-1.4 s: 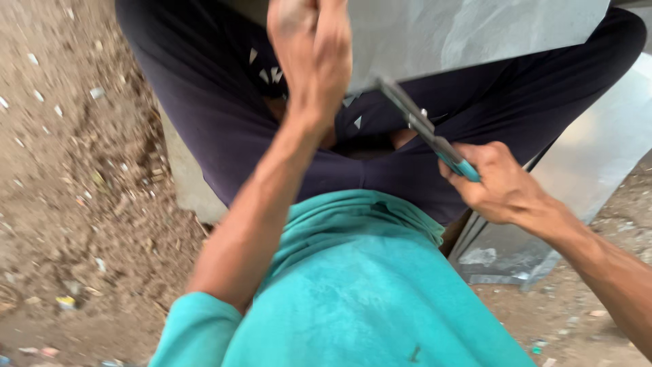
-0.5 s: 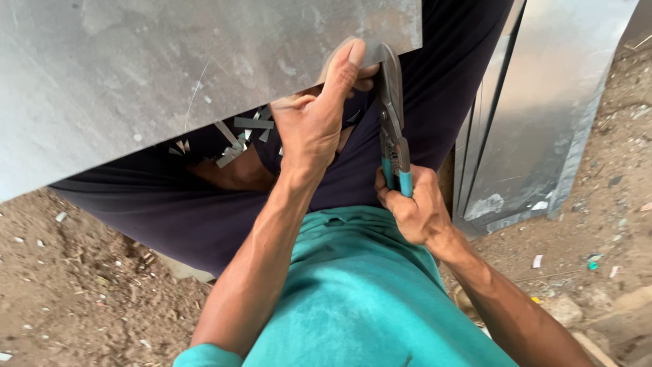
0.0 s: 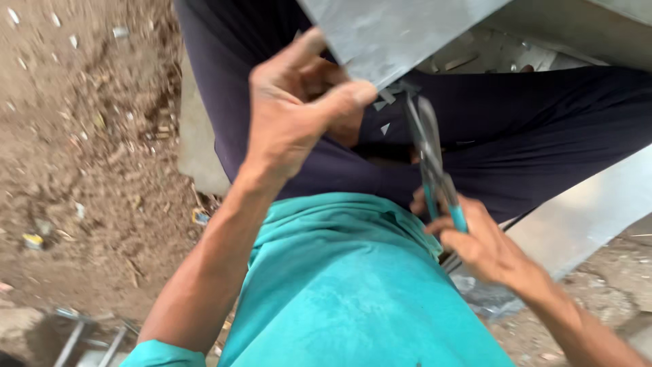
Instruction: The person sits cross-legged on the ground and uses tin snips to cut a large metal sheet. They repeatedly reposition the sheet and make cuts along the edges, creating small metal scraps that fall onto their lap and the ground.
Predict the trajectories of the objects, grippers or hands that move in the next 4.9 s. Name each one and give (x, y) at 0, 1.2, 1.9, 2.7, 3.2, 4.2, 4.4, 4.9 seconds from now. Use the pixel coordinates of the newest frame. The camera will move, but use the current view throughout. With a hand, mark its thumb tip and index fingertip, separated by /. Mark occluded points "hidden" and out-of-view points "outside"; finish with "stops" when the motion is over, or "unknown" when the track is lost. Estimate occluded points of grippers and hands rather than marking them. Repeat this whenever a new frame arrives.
tin snips with teal handles: (433, 168) (409, 155) (457, 173) (473, 162) (473, 188) (456, 178) (437, 193) (437, 151)
galvanized metal sheet: (397, 31) (389, 27) outside outside outside outside outside (584, 142)
left hand: (353, 68)/(335, 34) (347, 93)/(325, 69) (367, 70)/(381, 26) (492, 113)/(479, 107) (519, 116)/(500, 102) unknown
right hand: (442, 235)/(416, 194) (427, 207)/(421, 204) (444, 225)/(431, 219) (443, 221)/(432, 203) (463, 234)/(458, 226) (439, 231)/(432, 223) (425, 225)/(422, 217) (422, 214)/(419, 206)

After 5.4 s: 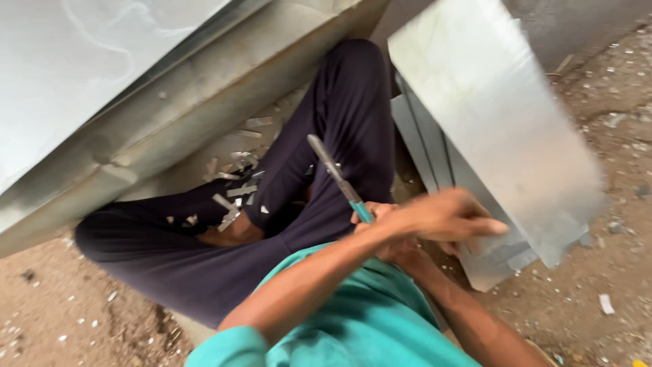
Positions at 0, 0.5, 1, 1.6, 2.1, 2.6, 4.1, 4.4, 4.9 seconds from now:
tin snips with teal handles: (341, 181) (346, 165) (301, 186) (233, 199) (231, 180) (340, 158) (301, 181) (325, 168) (315, 159)
galvanized metal sheet: (494, 127) (472, 114) stops
galvanized metal sheet: (81, 61) (99, 91) (170, 93) (122, 147) (121, 156) (167, 111) (254, 125) (169, 154) (171, 159)
left hand: (487, 218)/(477, 216) (164, 123)/(111, 107) (142, 215)/(152, 203) (142, 244)/(142, 236) (138, 248)/(141, 259) (113, 179)/(131, 179) (196, 127)/(202, 125) (244, 123)/(247, 114) (265, 119)/(268, 109)
right hand: (361, 225)/(358, 223) (373, 208)/(368, 206) (334, 226)/(325, 217) (267, 224)/(259, 211) (250, 180)/(259, 175) (376, 189)/(379, 186) (326, 226)/(326, 222) (333, 231)/(321, 217) (323, 214)/(321, 216)

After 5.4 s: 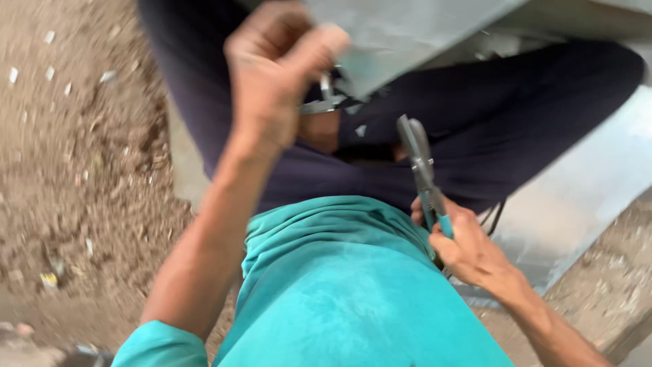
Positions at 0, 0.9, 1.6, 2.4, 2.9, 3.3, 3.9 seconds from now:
tin snips with teal handles: (425, 178) (392, 123) (392, 120) (438, 157) (452, 153) (454, 132) (441, 173)
galvanized metal sheet: (407, 31) (373, 17) (374, 16) (371, 6) outside outside outside
small metal offcut strip: hidden (321, 63) (327, 80) (314, 75) hidden hidden hidden
left hand: (341, 27)/(322, 26) (323, 82)/(326, 81) (327, 92)/(326, 93) (304, 70)/(307, 57) (469, 66)/(461, 59) (469, 86)/(464, 73) (487, 62)/(476, 54)
right hand: (434, 236)/(419, 213) (404, 183)/(394, 173) (407, 180)/(396, 173) (437, 216)/(427, 211) (420, 212)/(404, 173) (423, 195)/(412, 171) (422, 235)/(404, 194)

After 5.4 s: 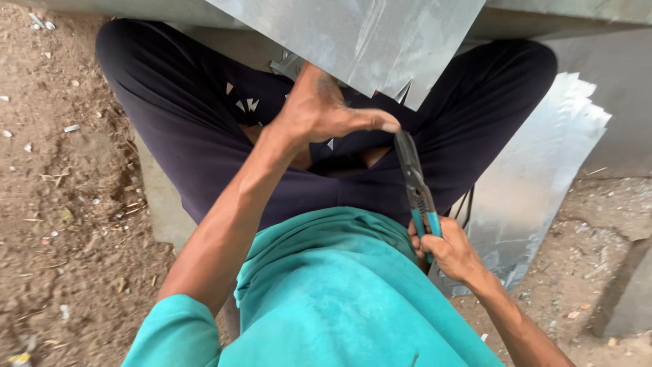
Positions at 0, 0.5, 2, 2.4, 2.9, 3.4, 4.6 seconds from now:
tin snips with teal handles: (416, 186) (420, 189) (459, 130) (470, 168) (410, 162) (346, 137) (396, 155)
galvanized metal sheet: (367, 39) (375, 31) (367, 36) (385, 8) outside (328, 24) (298, 57)
left hand: (398, 127)/(380, 51) (405, 100)/(396, 74) (405, 106)/(369, 83) outside/(345, 11) (289, 32)/(298, 17) (283, 85)/(273, 51) (387, 98)/(385, 93)
right hand: (426, 242)/(415, 238) (427, 243)/(416, 240) (491, 171)/(488, 165) (495, 205)/(493, 201) (424, 217)/(415, 209) (367, 198)/(350, 179) (371, 218)/(365, 179)

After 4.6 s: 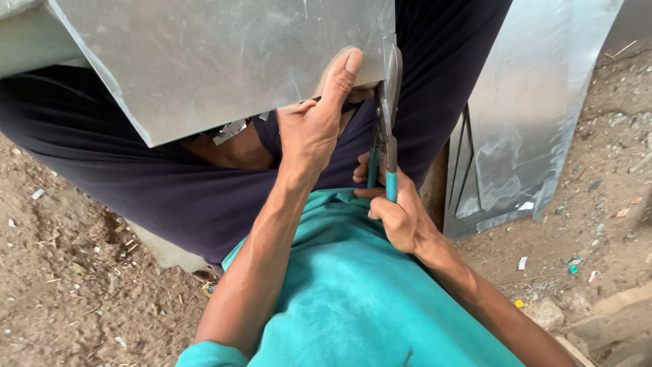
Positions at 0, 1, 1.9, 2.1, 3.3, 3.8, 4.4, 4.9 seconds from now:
tin snips with teal handles: (387, 127) (404, 123) (396, 115) (393, 116) (338, 121) (401, 161) (321, 132) (342, 155)
galvanized metal sheet: (234, 56) (198, 11) (247, 42) (262, 49) outside (340, 1) outside outside
left hand: (354, 71)/(354, 59) (351, 53)/(347, 59) (377, 63)/(376, 50) (384, 54)/(381, 47) (240, 135)/(222, 89) (188, 106)/(180, 80) (252, 104)/(218, 104) (377, 74)/(362, 4)
right hand: (375, 209)/(360, 162) (406, 186)/(400, 183) (379, 182)/(369, 176) (374, 180)/(367, 176) (386, 164)/(383, 163) (422, 218)/(402, 189) (358, 194)/(342, 182) (358, 208)/(356, 205)

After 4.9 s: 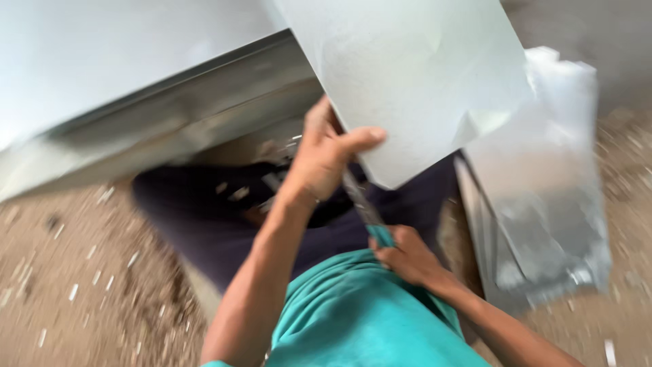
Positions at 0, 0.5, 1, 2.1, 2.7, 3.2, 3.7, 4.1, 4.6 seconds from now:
tin snips with teal handles: (365, 207) (375, 185) (390, 187) (286, 158) (364, 154) (411, 169) (355, 150) (370, 142) (407, 173)
galvanized metal sheet: (407, 71) (639, 165) (484, 135) stops
galvanized metal sheet: (112, 46) (112, 46) (187, 19) (169, 111) (177, 103) (293, 66) (296, 84) (299, 83) (247, 113)
left hand: (374, 138)/(366, 98) (608, 315)/(589, 293) (161, 6)/outside (191, 191)/(185, 193) (126, 110)/(148, 138) (327, 87)/(344, 88) (266, 139)/(273, 131) (234, 91)/(248, 121) (360, 112)/(362, 108)
right hand: (377, 253)/(378, 252) (385, 240)/(375, 241) (397, 232)/(386, 232) (325, 182)/(312, 172) (409, 173)/(407, 171) (437, 213)/(430, 211) (394, 191)/(383, 180) (409, 171)/(409, 177) (408, 237)/(393, 217)

